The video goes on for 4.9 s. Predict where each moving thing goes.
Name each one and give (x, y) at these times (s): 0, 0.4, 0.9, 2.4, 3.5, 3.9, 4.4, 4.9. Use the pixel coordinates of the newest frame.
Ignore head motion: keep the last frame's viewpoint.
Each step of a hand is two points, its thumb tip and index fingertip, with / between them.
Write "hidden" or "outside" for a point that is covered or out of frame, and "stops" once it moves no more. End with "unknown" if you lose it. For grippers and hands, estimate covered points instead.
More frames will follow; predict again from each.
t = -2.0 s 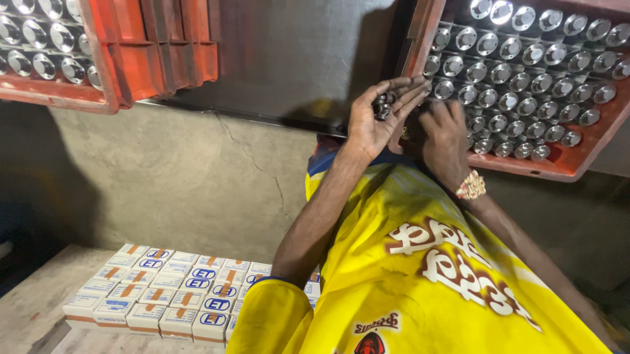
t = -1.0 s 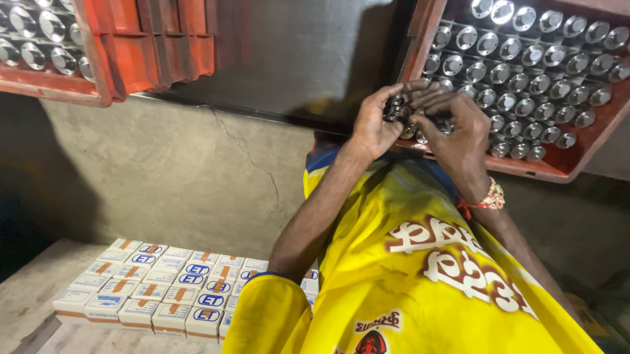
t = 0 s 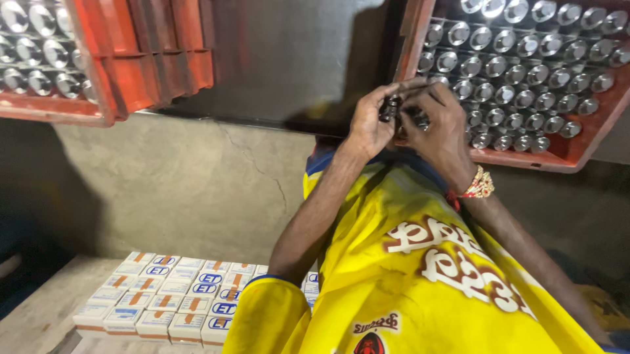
bunch of small dark metal parts: (389, 107) (385, 107) (382, 105) (412, 117) (404, 108) (413, 112) (401, 103) (399, 104)
left hand: (392, 86)/(417, 82) (388, 83)/(414, 85) (385, 82)/(411, 84) (414, 93)/(439, 98) (404, 88)/(429, 89) (417, 89)/(437, 94) (402, 84)/(420, 89) (401, 84)/(415, 90)
right hand: (410, 115)/(414, 105) (436, 140)/(438, 128) (426, 129)/(432, 126) (457, 132)/(461, 123) (420, 118)/(434, 109) (417, 127)/(428, 117) (468, 141)/(471, 132) (464, 148)/(469, 140)

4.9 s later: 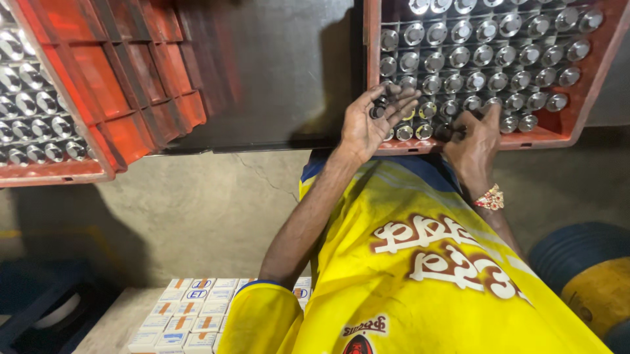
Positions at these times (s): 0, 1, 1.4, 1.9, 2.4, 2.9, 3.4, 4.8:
bunch of small dark metal parts: (380, 106) (398, 112) (392, 110) (405, 116) (400, 112) (409, 114) (413, 116) (411, 106)
left hand: (378, 87)/(393, 91) (400, 92)/(424, 94) (396, 90)/(418, 94) (408, 90)/(426, 91) (404, 88)/(428, 95) (413, 90)/(439, 96) (422, 92)/(447, 103) (419, 82)/(446, 90)
right hand: (457, 137)/(460, 128) (468, 124)/(475, 120) (461, 144)/(465, 135) (430, 113)/(432, 101) (484, 132)/(498, 130) (461, 111)/(468, 103) (508, 127)/(517, 130) (483, 134)/(491, 130)

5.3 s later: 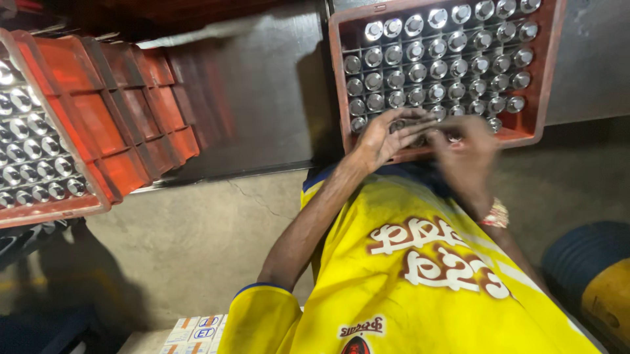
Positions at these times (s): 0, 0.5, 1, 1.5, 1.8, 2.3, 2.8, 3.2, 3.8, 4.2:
bunch of small dark metal parts: (397, 127) (383, 126) hidden hidden hidden hidden hidden hidden hidden hidden
pale cylindrical tapping tool: hidden hidden hidden outside outside outside (443, 1) (425, 4) outside outside
left hand: (398, 109)/(418, 115) (389, 109)/(405, 114) (500, 121)/(502, 112) (382, 77)/(380, 60) (326, 125)/(311, 112) (335, 111)/(323, 106) (371, 100)/(355, 98) (378, 99)/(363, 95) (372, 100)/(356, 96) (369, 102)/(354, 96)
right hand: (437, 137)/(445, 130) (473, 147)/(478, 141) (493, 107)/(468, 102) outside outside outside (438, 16)/outside (413, 3)/outside outside outside

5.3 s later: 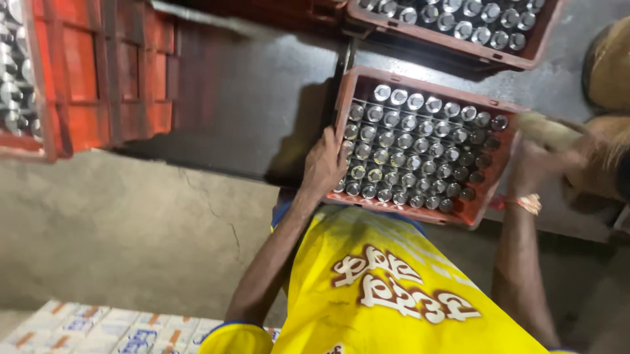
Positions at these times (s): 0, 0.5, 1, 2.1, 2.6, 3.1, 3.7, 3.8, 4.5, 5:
pale cylindrical tapping tool: (549, 133) (530, 154) (529, 148) (502, 134) (480, 125) (461, 116) (426, 100) (409, 105) (400, 134) (430, 146)
left hand: (345, 145)/(333, 136) (342, 144)/(330, 134) (345, 143)/(334, 131) (351, 144)/(338, 136) (355, 143)/(342, 134) (364, 140)/(349, 132) (369, 139)/(355, 129) (372, 139)/(357, 125) (366, 169)/(352, 131) (362, 171)/(347, 133)
right hand: (550, 115)/(575, 120) (517, 131)/(533, 130) (522, 129)/(536, 125) (500, 123)/(522, 117) (474, 115)/(492, 110) (450, 108)/(459, 103) (431, 93)/(450, 89) (402, 95)/(408, 89) (391, 123)/(403, 116) (425, 142)/(437, 139)

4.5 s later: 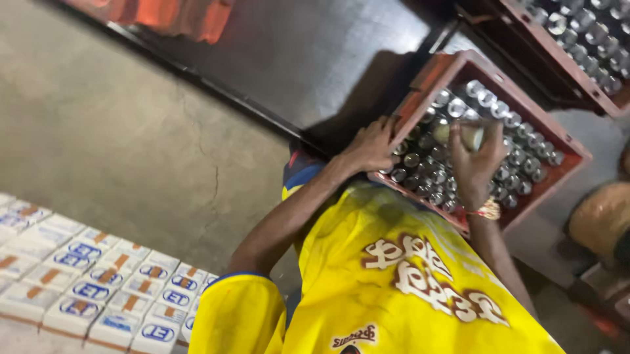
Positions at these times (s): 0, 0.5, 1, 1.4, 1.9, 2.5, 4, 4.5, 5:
pale cylindrical tapping tool: (461, 136) (479, 158) (498, 175) (530, 193) (556, 209) (511, 208) (518, 183) (480, 166) (433, 142)
left hand: (396, 158)/(395, 115) (390, 159)/(388, 116) (383, 158)/(377, 115) (376, 154)/(371, 114) (376, 154)/(369, 111) (377, 155)/(375, 113) (395, 154)/(384, 110) (405, 158)/(391, 110) (395, 159)/(401, 113)
right hand: (457, 122)/(473, 119) (476, 152)/(490, 154) (497, 163)/(510, 171) (527, 180)/(536, 183) (550, 194)/(560, 194) (521, 203)/(535, 212) (511, 174)/(523, 171) (469, 153)/(480, 150) (423, 132)/(441, 124)

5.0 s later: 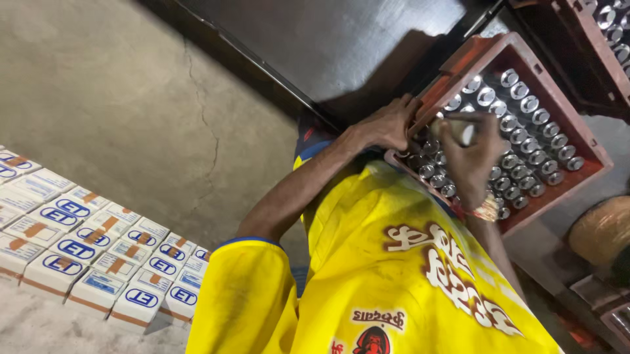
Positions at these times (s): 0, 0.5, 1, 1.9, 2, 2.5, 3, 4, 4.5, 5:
pale cylindrical tapping tool: (455, 131) (436, 156) (473, 187) (474, 201) (507, 226) (507, 230) (493, 225) (480, 223) (448, 205) (466, 205)
left hand: (407, 147)/(420, 101) (387, 149)/(399, 125) (404, 142)/(403, 112) (395, 128)/(397, 98) (394, 127)/(395, 98) (389, 121)/(390, 92) (387, 120)/(388, 93) (393, 124)/(391, 95) (392, 123)/(395, 95) (394, 128)/(397, 93)
right hand: (446, 119)/(465, 113) (435, 156)/(448, 146) (456, 171)/(472, 170) (476, 196)/(490, 197) (508, 210)/(515, 212) (506, 221)/(515, 224) (496, 227)/(508, 229) (467, 213)/(481, 214) (446, 202)/(464, 195) (453, 193)/(467, 193)

